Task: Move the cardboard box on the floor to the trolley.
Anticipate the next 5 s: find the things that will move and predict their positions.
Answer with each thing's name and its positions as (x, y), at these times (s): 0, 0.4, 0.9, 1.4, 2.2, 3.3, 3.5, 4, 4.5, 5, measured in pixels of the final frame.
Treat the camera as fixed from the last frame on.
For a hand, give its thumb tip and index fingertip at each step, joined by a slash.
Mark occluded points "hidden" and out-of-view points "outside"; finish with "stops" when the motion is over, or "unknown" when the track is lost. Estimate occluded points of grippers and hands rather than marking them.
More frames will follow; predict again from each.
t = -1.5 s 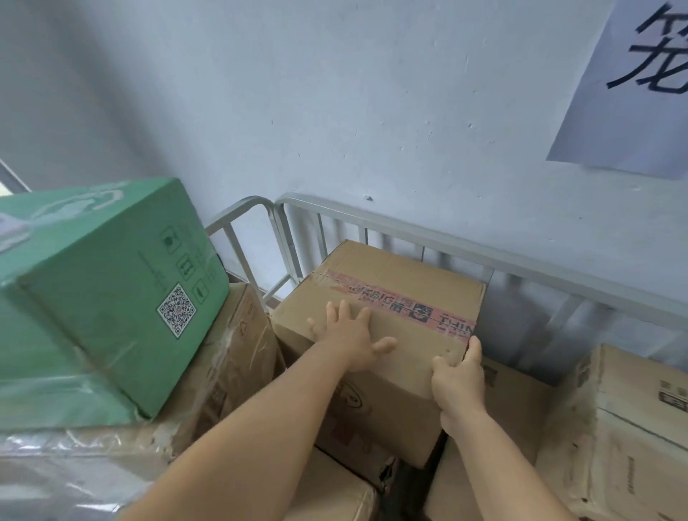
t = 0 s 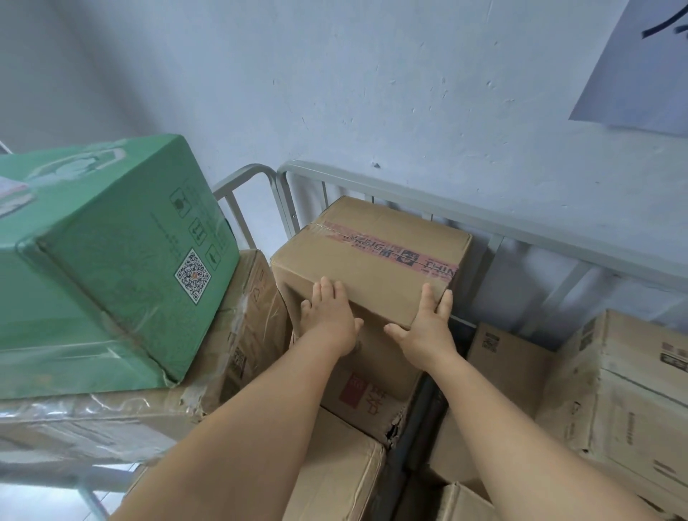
brown cardboard box with pink printed tape: (368, 285) (376, 306) stops
green printed box: (107, 263) (107, 263) (107, 263) (128, 253) (139, 240) outside outside outside outside outside
left hand: (359, 313)/(336, 277) (373, 326)/(346, 281) (198, 286)/(122, 155) outside outside outside outside outside outside outside
right hand: (387, 324)/(431, 283) (397, 333)/(438, 282) (230, 265)/(314, 178) outside/(117, 217) outside/(135, 269) unknown

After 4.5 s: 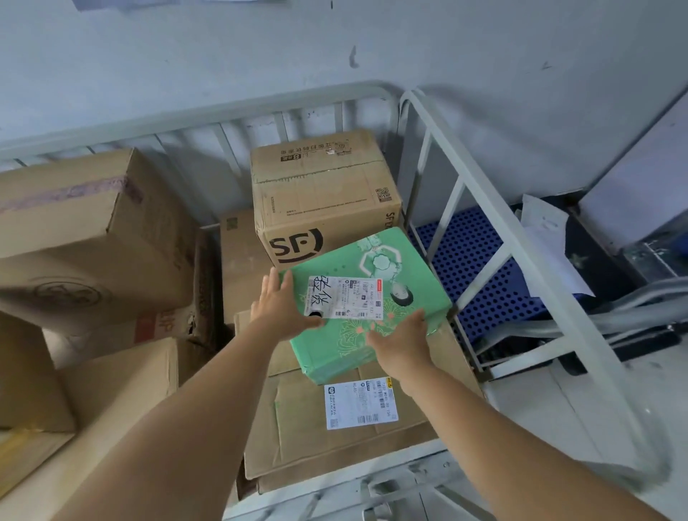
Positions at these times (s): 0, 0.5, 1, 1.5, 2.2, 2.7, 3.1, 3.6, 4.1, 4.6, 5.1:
green printed box: (365, 301) (381, 316) (399, 321) (394, 317) stops
taped SF cardboard box with white label: outside outside outside outside outside outside outside (38, 281) (211, 317) (289, 350) (290, 355)
left hand: (326, 322)/(287, 266) (344, 354)/(319, 335) (366, 373)/(336, 324) (237, 370)/(203, 318) outside outside outside outside outside (188, 330)/(200, 281) (207, 350)/(195, 303)
right hand: (373, 330)/(426, 308) (388, 328)/(423, 281) (406, 335)/(426, 278) (285, 342)/(294, 271) outside outside outside outside (135, 434)/(194, 424) (255, 432)/(290, 430) (273, 396)/(339, 344)

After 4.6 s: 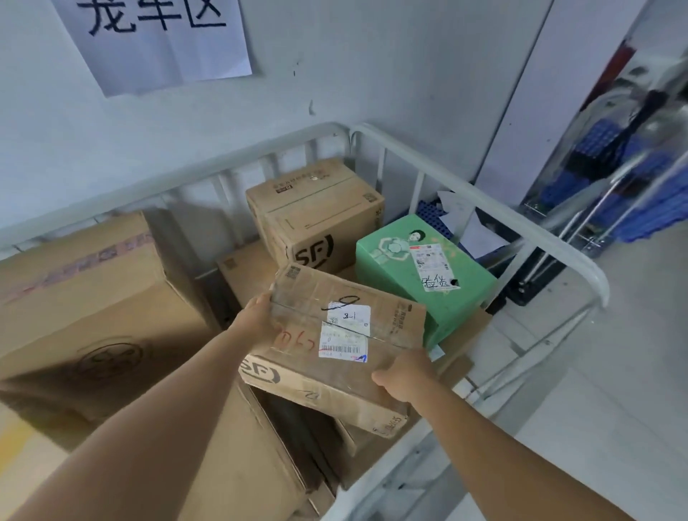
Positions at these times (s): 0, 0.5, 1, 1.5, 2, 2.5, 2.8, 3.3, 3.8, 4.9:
taped SF cardboard box with white label: (335, 344) (339, 345) (349, 339) (349, 329) (369, 323) stops
small cardboard box with yellow tape cross: (24, 451) (24, 451) (24, 451) (24, 451) (24, 451) (24, 451) (57, 494) (119, 467) (207, 434) (205, 429)
left hand: (280, 328)/(270, 290) (294, 344)/(266, 313) (306, 325)/(270, 298) (314, 324)/(289, 294) (236, 375)/(211, 337) outside outside outside outside/(83, 514) outside/(106, 473)
right hand: (376, 371)/(393, 367) (371, 347)/(403, 292) (382, 346)/(415, 303) (378, 340)/(411, 296) (273, 372)/(292, 316) outside/(84, 425) outside/(84, 435) outside/(151, 445) (213, 502)/(256, 426) (201, 498)/(227, 408)

